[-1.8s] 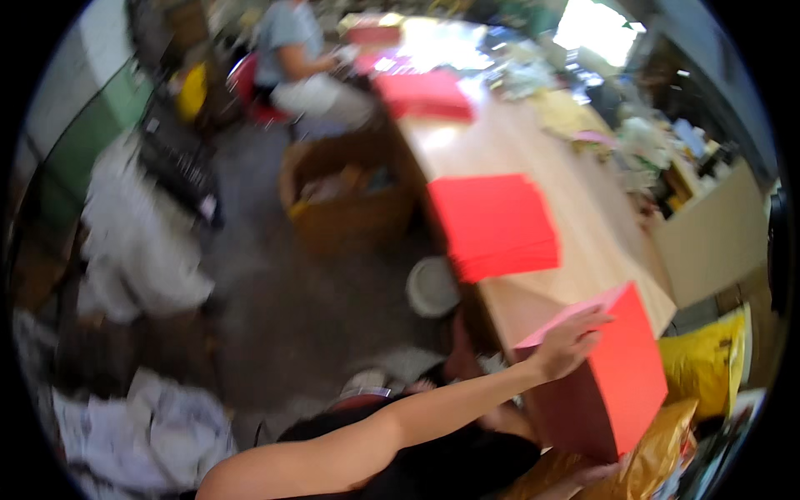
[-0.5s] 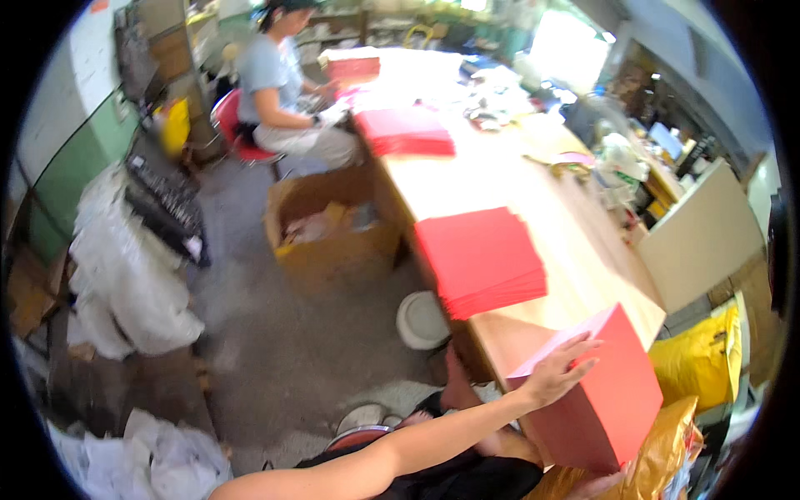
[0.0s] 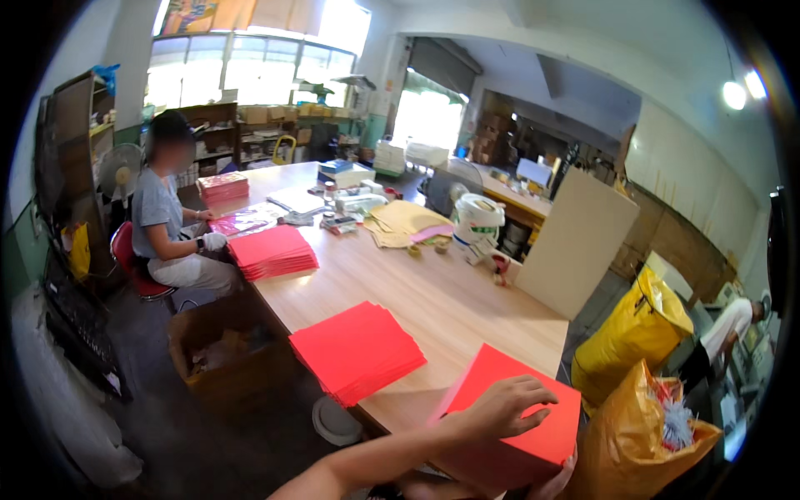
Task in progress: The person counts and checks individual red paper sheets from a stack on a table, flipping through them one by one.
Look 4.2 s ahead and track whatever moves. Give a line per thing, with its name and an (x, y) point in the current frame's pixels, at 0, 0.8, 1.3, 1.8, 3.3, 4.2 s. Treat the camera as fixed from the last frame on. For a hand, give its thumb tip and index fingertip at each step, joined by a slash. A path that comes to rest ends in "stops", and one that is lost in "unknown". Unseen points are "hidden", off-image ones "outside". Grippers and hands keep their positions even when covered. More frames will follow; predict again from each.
left hand: (544, 412)/(552, 400) (538, 432)/(536, 431) (548, 430)/(544, 426) (537, 427)/(545, 419) (522, 449)/(541, 424) (521, 443)/(552, 413)
right hand: (571, 457)/(568, 441) (583, 457)/(581, 473) (596, 453)/(593, 471) (604, 423)/(592, 441) (588, 418)/(579, 437) (519, 461)/(528, 442)

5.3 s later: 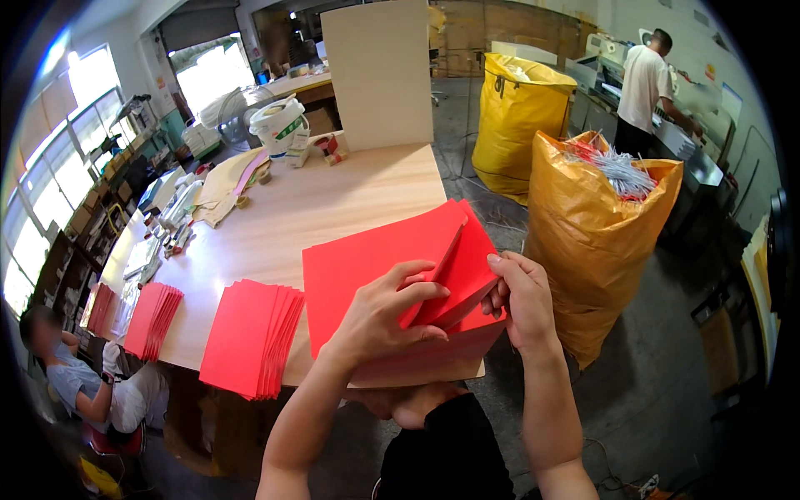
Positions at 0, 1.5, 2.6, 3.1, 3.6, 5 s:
left hand: (443, 333)/(444, 293) (438, 331)/(455, 284) (433, 306)/(453, 289) (442, 332)/(450, 291) (433, 308)/(452, 286) (447, 319)/(449, 279)
right hand: (492, 254)/(499, 287) (449, 344)/(442, 317) (487, 266)/(497, 294) (491, 259)/(500, 290) (483, 263)/(488, 292) (502, 309)/(516, 315)

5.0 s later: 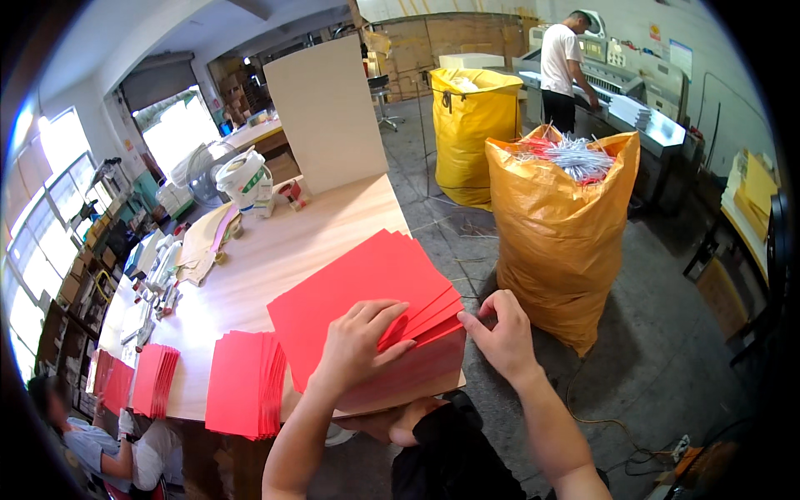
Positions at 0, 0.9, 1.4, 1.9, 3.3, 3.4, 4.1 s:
bunch of red paper sheets: (360, 297) (354, 298) (355, 299) (356, 299) (354, 302) (361, 304) (366, 331)
left hand: (410, 338)/(404, 302) (407, 342)/(410, 311) (408, 351)/(408, 312) (395, 329)/(413, 304) (293, 374)/(294, 347) (297, 387)/(304, 376) (328, 403)/(333, 386)
right hand: (463, 320)/(479, 323) (438, 276)/(455, 301) (440, 274)/(449, 305) (433, 283)/(448, 307) (412, 366)/(404, 334) (414, 364)/(410, 336) (430, 348)/(426, 324)

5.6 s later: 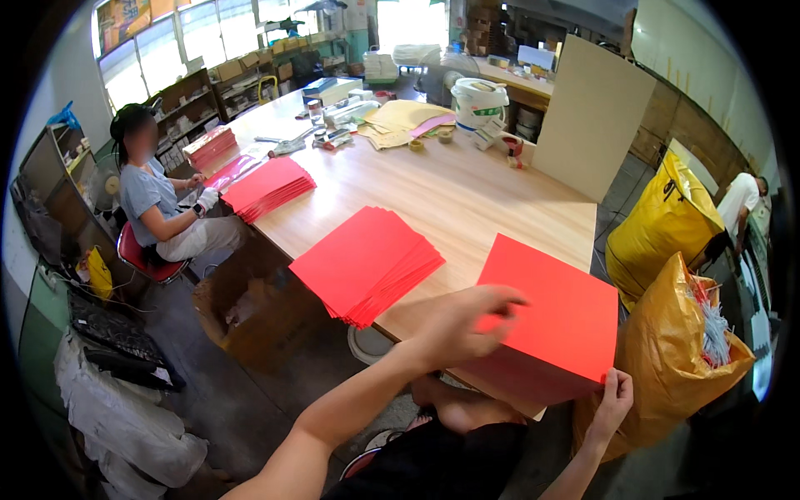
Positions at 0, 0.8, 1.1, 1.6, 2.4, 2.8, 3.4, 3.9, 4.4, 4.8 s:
bunch of red paper sheets: (550, 306) (574, 310) (576, 309) (576, 311) (567, 308) (565, 305) (569, 305) stops
left hand: (503, 317)/(510, 305) (557, 368)/(579, 334) (551, 363)/(573, 332) (556, 363)/(584, 335) (551, 363)/(594, 334) (555, 361)/(579, 334) (561, 341)/(588, 330) (556, 367)/(580, 338) (560, 353)/(585, 338) (558, 360)/(581, 335)
right hand: (615, 372)/(609, 380) (627, 343)/(620, 369) (631, 339)/(620, 367) (627, 332)/(617, 358) (550, 384)/(562, 354) (578, 380)/(587, 363) (619, 336)/(611, 363) (624, 333)/(617, 358) (623, 332)/(617, 358) (631, 343)/(615, 367)

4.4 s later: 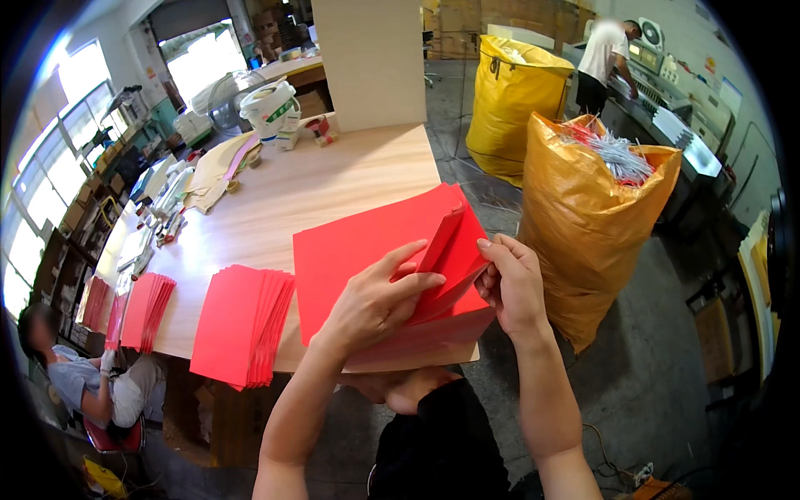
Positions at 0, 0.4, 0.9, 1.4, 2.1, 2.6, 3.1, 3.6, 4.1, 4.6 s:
right hand: (481, 239)/(493, 268) (500, 243)/(501, 276) (504, 261)/(505, 278) (450, 327)/(444, 298) (494, 285)/(517, 297) (492, 282)/(515, 298) (483, 251)/(492, 280) (493, 246)/(496, 281) (484, 247)/(490, 275) (501, 270)/(505, 283)

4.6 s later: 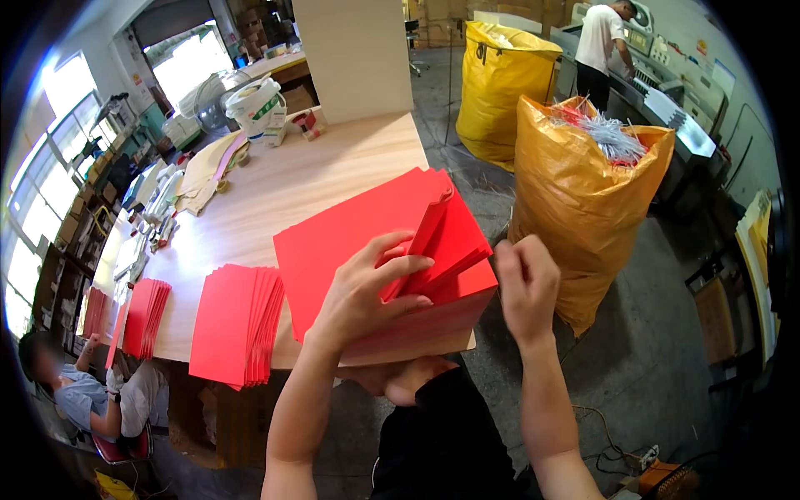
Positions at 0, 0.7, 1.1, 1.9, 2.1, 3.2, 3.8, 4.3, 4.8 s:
bunch of red paper sheets: (372, 244) (378, 240) (366, 243) (365, 242) (366, 243) (379, 244) (377, 249) (384, 281) (381, 280)
left hand: (421, 304)/(428, 262) (429, 297)/(423, 230) (416, 283)/(443, 252) (425, 303)/(432, 262) (417, 282)/(439, 255) (427, 311)/(462, 278) (289, 329)/(292, 320) (268, 358)/(293, 354) (343, 349)/(353, 329)
right hand: (490, 255)/(496, 268) (490, 279)/(495, 270) (463, 246)/(480, 266) (477, 232)/(483, 264) (476, 234)/(479, 269) (438, 322)/(431, 281) (428, 320)/(429, 288) (424, 324)/(429, 289) (437, 320)/(441, 294)

